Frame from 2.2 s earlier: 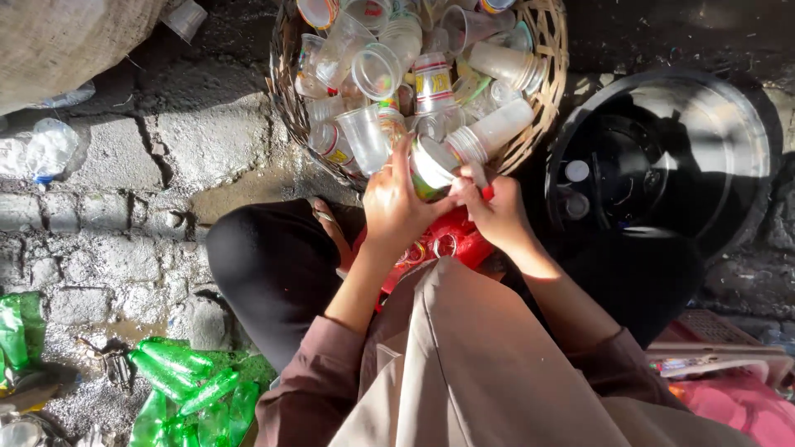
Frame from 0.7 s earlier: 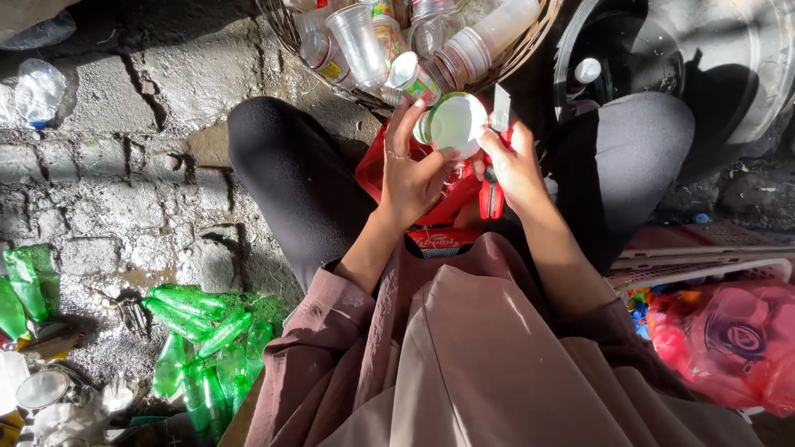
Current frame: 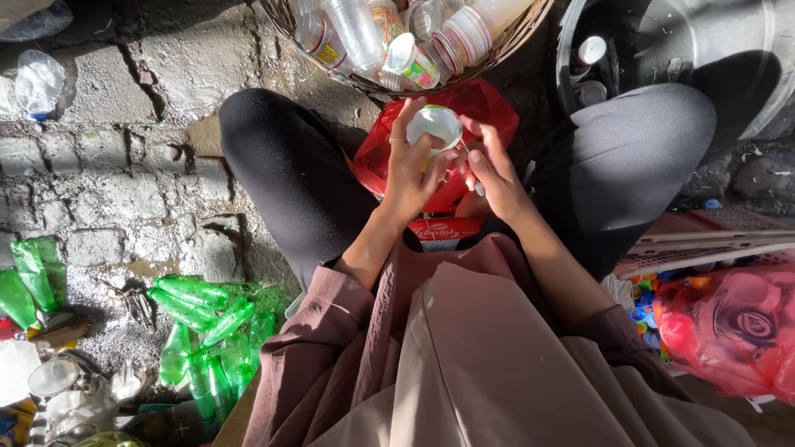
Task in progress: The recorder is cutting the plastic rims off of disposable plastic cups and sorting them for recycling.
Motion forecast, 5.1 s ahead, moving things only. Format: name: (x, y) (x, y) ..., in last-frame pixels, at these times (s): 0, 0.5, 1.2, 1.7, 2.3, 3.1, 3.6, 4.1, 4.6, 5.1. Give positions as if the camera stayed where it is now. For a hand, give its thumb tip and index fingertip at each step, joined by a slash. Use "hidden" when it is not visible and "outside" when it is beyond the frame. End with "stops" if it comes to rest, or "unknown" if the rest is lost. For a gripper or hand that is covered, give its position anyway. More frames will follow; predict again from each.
white plastic cup with green and yellow label: (434, 132) (424, 133) (419, 139) (421, 134) (422, 130) (448, 162) (461, 185) (466, 197) (468, 209) (464, 198)
red utility knife: (477, 178) (462, 162) (453, 165) (461, 163) (456, 159) (497, 170) (509, 191) (520, 191) (525, 198) (531, 197)
green and white plastic cup rim: (434, 129) (424, 131) (419, 137) (421, 132) (422, 128) (451, 161) (465, 184) (471, 195) (473, 208) (470, 195)
left hand: (457, 150)/(443, 146) (444, 151)/(439, 149) (442, 159)/(435, 163) (444, 154)/(445, 149) (434, 151)/(446, 153) (472, 191)/(453, 129) (492, 196)/(463, 148) (494, 211)/(468, 161) (489, 242)/(481, 194) (481, 240)/(483, 182)
right hand: (474, 151)/(463, 123) (461, 168)/(449, 137) (447, 170)/(441, 157) (463, 158)/(442, 146) (454, 159)/(448, 140) (498, 173)/(481, 122) (513, 194)/(485, 140) (516, 200)/(492, 159) (521, 210)/(494, 168) (516, 207)/(504, 163)

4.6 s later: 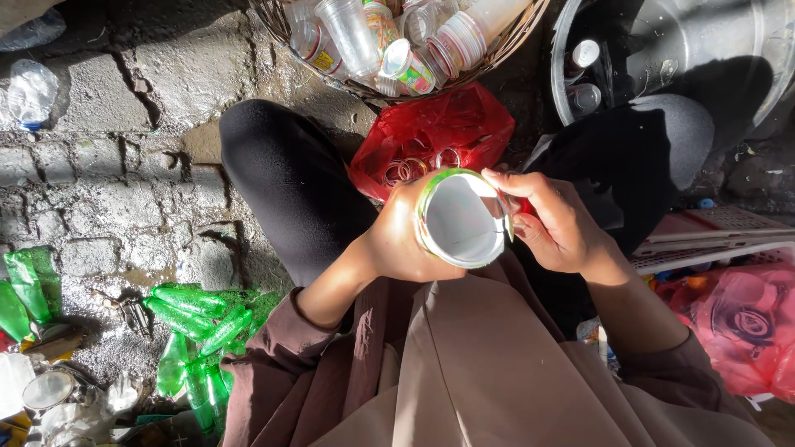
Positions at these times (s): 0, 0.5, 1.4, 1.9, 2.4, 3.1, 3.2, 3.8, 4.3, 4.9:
white plastic cup with green and yellow label: (460, 220) (456, 208) (464, 217) (452, 213) (453, 197) (467, 203) (467, 209) (459, 214) (455, 227) (442, 160)
red utility knife: (517, 207) (523, 206) (528, 211) (521, 207) (521, 207) (528, 204) (528, 207) (523, 197) (523, 205) (527, 168)
green and white plastic cup rim: (465, 219) (461, 206) (473, 214) (470, 209) (462, 196) (480, 202) (477, 208) (482, 193) (499, 195) (499, 131)
left hand: (481, 252)/(473, 205) (473, 250)/(474, 192) (479, 280)/(486, 218) (458, 279)/(472, 245) (463, 251)/(472, 196) (483, 252)/(489, 191) (476, 260)/(491, 207) (442, 212)/(481, 189) (445, 196)/(456, 228) (332, 128)/(459, 167)
right hand: (513, 219)/(486, 177) (508, 217)/(496, 172) (524, 225)/(496, 166) (518, 211)/(490, 176) (510, 217)/(482, 156) (521, 209)/(510, 170) (521, 218)/(498, 162) (516, 208)/(507, 174) (519, 221)/(499, 185) (520, 178)/(510, 145)

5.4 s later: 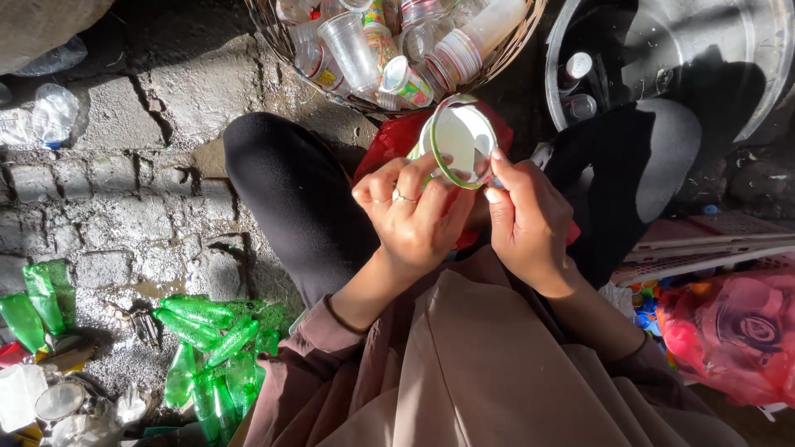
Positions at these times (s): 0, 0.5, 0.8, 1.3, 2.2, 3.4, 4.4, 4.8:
white plastic cup with green and yellow label: (453, 144) (444, 163) (439, 151) (445, 167) (438, 178) (409, 121) (584, 87) (576, 83)
red utility knife: (528, 202) (512, 197) (515, 211) (521, 204) (467, 182) (461, 152) (561, 113) (587, 102)
green and white plastic cup rim: (462, 142) (467, 167) (442, 167) (445, 165) (442, 169) hidden hidden hidden
left hand: (474, 173)/(459, 182) (473, 193)/(479, 204) (464, 177)/(452, 177) (439, 193)/(453, 195) (437, 189)/(457, 196) (373, 117)/(374, 121) (411, 116)/(402, 106) (403, 94)/(401, 97)
right hand: (491, 186)/(490, 152) (498, 192)/(487, 164) (479, 194)/(474, 163) (483, 187)/(471, 154) (466, 190)/(460, 174) (425, 164)/(435, 112) (584, 98)/(593, 83) (618, 49)/(631, 56)

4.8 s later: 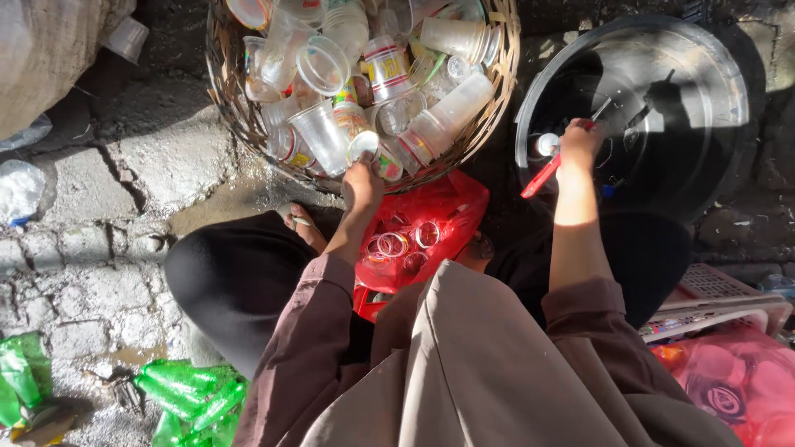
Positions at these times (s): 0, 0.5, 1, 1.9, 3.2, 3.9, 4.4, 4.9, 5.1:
white plastic cup with green and red label: (374, 155) (398, 255) (401, 241) (391, 247) (383, 243) (388, 263) (392, 333) (393, 384) (395, 380)
red utility knife: (554, 164) (460, 258) (440, 269) (414, 260) (416, 255) (439, 279) (443, 317) (459, 323) (464, 328)
green and red plastic cup rim: (363, 148) (388, 230) (398, 227) (391, 231) (384, 230) (393, 250) (402, 311) (407, 351) (408, 349)
left hand: (377, 164)/(376, 165) (396, 251)/(392, 250) (408, 253)/(409, 252) (399, 249)/(403, 253) (398, 253)/(403, 258) (412, 273)/(373, 228) (431, 331)/(397, 283) (433, 388)/(412, 338) (429, 393)/(420, 342)
right hand: (578, 118)/(591, 123) (453, 228)/(439, 224) (435, 251)/(424, 229) (417, 263)/(412, 234) (413, 254)/(408, 230) (439, 259)/(423, 264) (448, 323)/(423, 278) (461, 333)/(443, 292) (459, 342)/(446, 303)

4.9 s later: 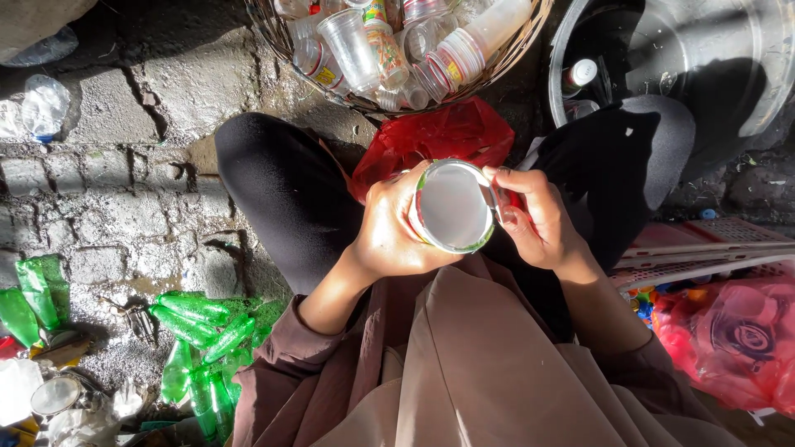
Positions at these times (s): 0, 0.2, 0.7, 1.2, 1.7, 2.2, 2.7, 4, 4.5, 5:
white plastic cup with green and red label: (451, 207) (450, 211) (443, 209) (458, 184) (449, 215) (457, 223) (468, 237) (460, 222) (456, 223) (465, 220)
red utility knife: (503, 201) (509, 204) (505, 203) (514, 190) (517, 228) (519, 217) (518, 217) (526, 221) (517, 220) (519, 217)
green and red plastic cup rim: (455, 206) (453, 210) (446, 207) (460, 183) (451, 213) (462, 220) (474, 236) (463, 221) (464, 221) (470, 217)
left hand: (480, 244)/(460, 193) (473, 257)/(468, 202) (454, 264)/(462, 213) (477, 221)/(452, 154) (475, 261)/(460, 196) (489, 267)/(482, 214) (477, 293)/(487, 244) (480, 258)/(469, 198) (469, 270)/(471, 236) (482, 268)/(485, 200)
right hand: (505, 210)/(487, 170) (503, 217)/(491, 181) (505, 217)/(473, 172) (508, 196)/(495, 157) (509, 236)/(485, 183) (517, 223)/(500, 194) (512, 226)/(495, 197) (517, 235)/(499, 179) (510, 236)/(481, 181) (509, 226)/(499, 185)

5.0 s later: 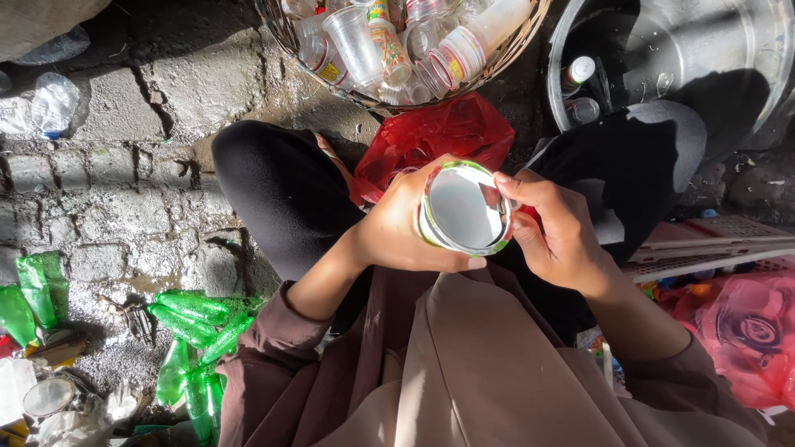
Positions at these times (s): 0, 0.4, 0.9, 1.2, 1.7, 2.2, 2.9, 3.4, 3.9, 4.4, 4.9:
white plastic cup with green and red label: (463, 210) (453, 223) (449, 240) (445, 245) (437, 253) (442, 286) (387, 131) (466, 92) (634, 12) (620, 16) (577, 62)
red utility knife: (518, 207) (513, 216) (514, 224) (512, 225) (510, 236) (482, 227) (484, 217) (519, 159) (672, 97) (632, 80) (597, 66)
green and red plastic cup rim: (468, 207) (460, 221) (464, 236) (463, 240) (468, 245) (441, 241) hidden hidden hidden hidden hidden
left hand: (481, 258)/(483, 189) (467, 278)/(472, 229) (442, 297)/(470, 260) (428, 296)/(477, 258) (416, 293)/(460, 286) (431, 323)/(475, 310) (389, 133)/(380, 106) (447, 153)/(399, 104) (399, 149)/(391, 129) (392, 148)/(379, 135) (390, 146)/(380, 134)
right hand: (508, 217)/(498, 176) (507, 232)/(484, 187) (513, 238)/(483, 193) (513, 244)/(480, 197) (517, 249)/(510, 207) (485, 225)/(467, 218) (445, 169)/(445, 192) (497, 120)/(508, 122) (636, 47)/(655, 17) (635, 42)/(652, 19) (583, 89)/(600, 65)

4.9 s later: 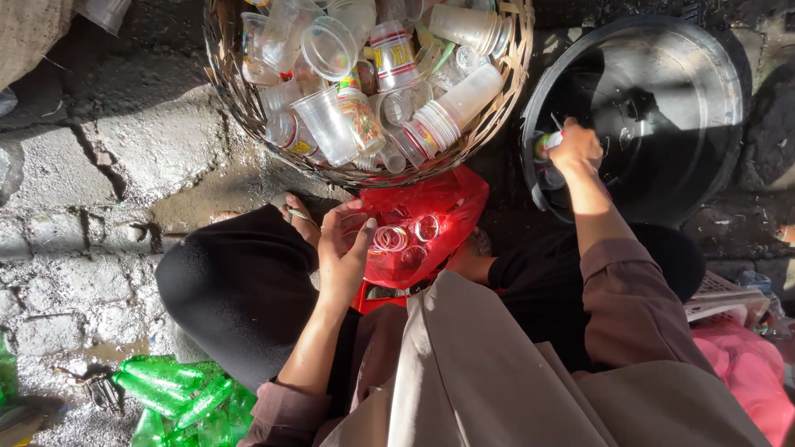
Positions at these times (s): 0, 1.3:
white plastic cup with green and red label: (550, 145) (505, 151)
left hand: (377, 223)/(365, 209) (306, 225)/(294, 213)
right hand: (550, 151)/(564, 130) (365, 157)/(379, 133)

